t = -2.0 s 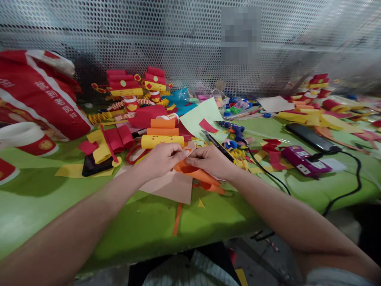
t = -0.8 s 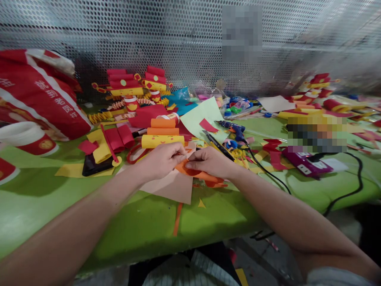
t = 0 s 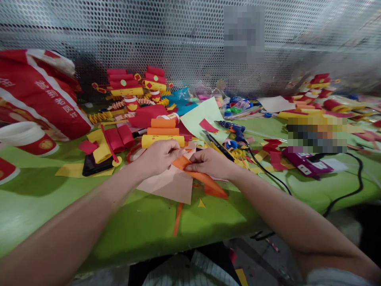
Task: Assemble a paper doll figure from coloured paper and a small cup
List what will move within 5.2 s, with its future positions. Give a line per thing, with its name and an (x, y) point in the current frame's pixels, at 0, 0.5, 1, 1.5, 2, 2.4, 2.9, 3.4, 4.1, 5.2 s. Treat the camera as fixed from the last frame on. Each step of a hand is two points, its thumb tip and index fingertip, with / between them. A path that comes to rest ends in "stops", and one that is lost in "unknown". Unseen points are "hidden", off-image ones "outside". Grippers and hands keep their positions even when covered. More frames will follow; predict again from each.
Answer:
orange paper strip: (197, 173) (192, 171) (191, 171) (192, 173) (191, 173) (192, 173) (191, 172) (188, 165) (190, 170) (191, 171)
left hand: (183, 152)/(176, 160) (181, 150)/(171, 157) (181, 147)/(167, 155) (189, 155)/(177, 160) (186, 153)/(176, 161) (183, 155)/(180, 161) (186, 154)/(176, 162) (177, 143)/(172, 150) (184, 147)/(174, 156) (183, 148)/(176, 156)
right hand: (184, 171)/(190, 175) (184, 168)/(189, 166) (188, 162)/(188, 168) (185, 162)/(189, 168) (184, 163)/(187, 167) (182, 166)/(189, 167) (183, 167)/(190, 169) (184, 164)/(192, 166) (184, 163)/(188, 161) (183, 159)/(191, 168)

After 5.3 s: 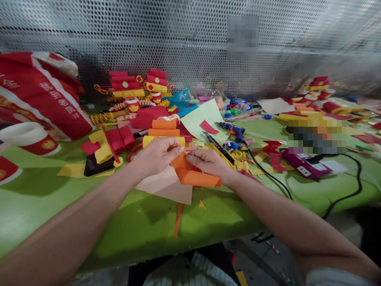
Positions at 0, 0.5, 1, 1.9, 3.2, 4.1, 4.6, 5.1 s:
orange paper strip: (192, 171) (191, 170) (177, 146) (191, 163) (190, 163) (189, 167) (188, 169) (193, 175)
left hand: (183, 149)/(176, 157) (182, 147)/(177, 155) (162, 126)/(158, 132) (187, 148)/(180, 157) (181, 145)/(178, 152) (184, 146)/(180, 154) (183, 147)/(174, 157) (181, 150)/(178, 156)
right hand: (186, 158)/(195, 168) (184, 162)/(190, 168) (195, 158)/(197, 159) (189, 157)/(191, 166) (193, 167)/(186, 159) (188, 155)/(187, 161) (186, 160)/(184, 162) (184, 160)/(185, 162)

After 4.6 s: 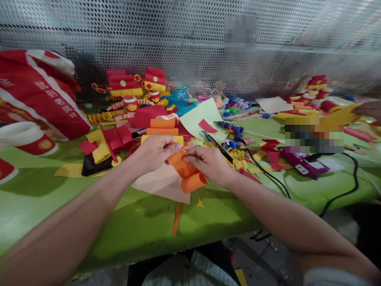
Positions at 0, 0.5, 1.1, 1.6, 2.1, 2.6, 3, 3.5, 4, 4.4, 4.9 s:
orange paper strip: (186, 168) (191, 174) (196, 174) (196, 176) (196, 173) (196, 172) (195, 170) (193, 168) (195, 169) (191, 166) (187, 162)
left hand: (181, 146)/(172, 157) (179, 149)/(176, 155) (177, 147)/(173, 152) (174, 143)/(169, 153) (173, 144)/(172, 149) (179, 141)/(172, 149) (174, 139)/(170, 146) (173, 137)/(170, 143) (177, 136)/(173, 144) (171, 131)/(169, 141) (170, 136)/(173, 141)
right hand: (184, 159)/(183, 162) (183, 159)/(183, 161) (182, 160)/(185, 163) (182, 158)/(184, 164) (182, 157)/(184, 162) (181, 160)/(191, 162) (183, 155)/(190, 163) (181, 160)/(190, 164) (181, 159)/(189, 165) (185, 154)/(191, 164) (181, 167)/(188, 164)

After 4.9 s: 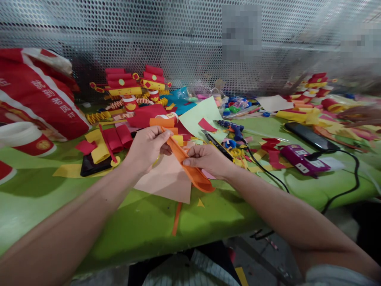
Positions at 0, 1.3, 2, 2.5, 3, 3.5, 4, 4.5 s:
orange paper strip: (187, 162) (185, 157) (192, 172) (192, 161) (195, 168) (196, 172) stops
left hand: (170, 135)/(173, 140) (173, 130)/(169, 137) (177, 164)/(177, 167) (180, 151)/(174, 155) (183, 157)/(178, 159) (183, 155)/(176, 164) (181, 153)/(171, 162) (179, 156)/(174, 162)
right hand: (181, 167)/(188, 164) (183, 154)/(189, 167) (184, 165)/(188, 172) (192, 149)/(191, 152) (189, 155)/(186, 159) stops

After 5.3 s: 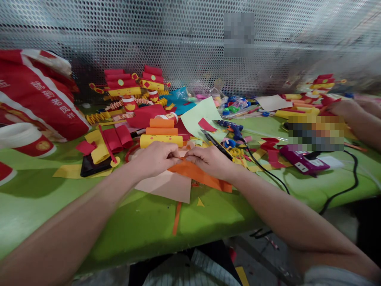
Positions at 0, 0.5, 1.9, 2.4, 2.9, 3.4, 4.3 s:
left hand: (177, 160)/(173, 164) (180, 158)/(172, 166) (176, 158)/(170, 164) (178, 157)/(171, 165) (180, 162)/(178, 168) (181, 161)/(174, 170) (177, 162)/(172, 173)
right hand: (188, 158)/(184, 161) (188, 158)/(186, 162) (189, 158)/(188, 159) (188, 159)/(186, 161) (191, 162)/(186, 162) (185, 164)/(185, 164) (186, 165)/(184, 169)

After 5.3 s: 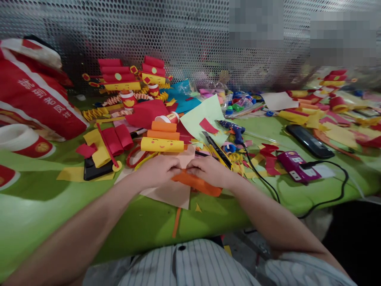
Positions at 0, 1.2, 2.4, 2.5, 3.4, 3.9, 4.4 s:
left hand: (178, 170)/(176, 177) (178, 172)/(176, 177) (178, 177)/(174, 181) (179, 177)/(174, 184) (181, 176)/(172, 184) (178, 173)/(173, 178) (179, 176)/(173, 181)
right hand: (188, 170)/(187, 175) (187, 174)/(186, 177) (187, 177)/(187, 179) (186, 177)/(187, 180) (186, 177)/(190, 179) (188, 178)/(197, 182) (187, 179)/(198, 183)

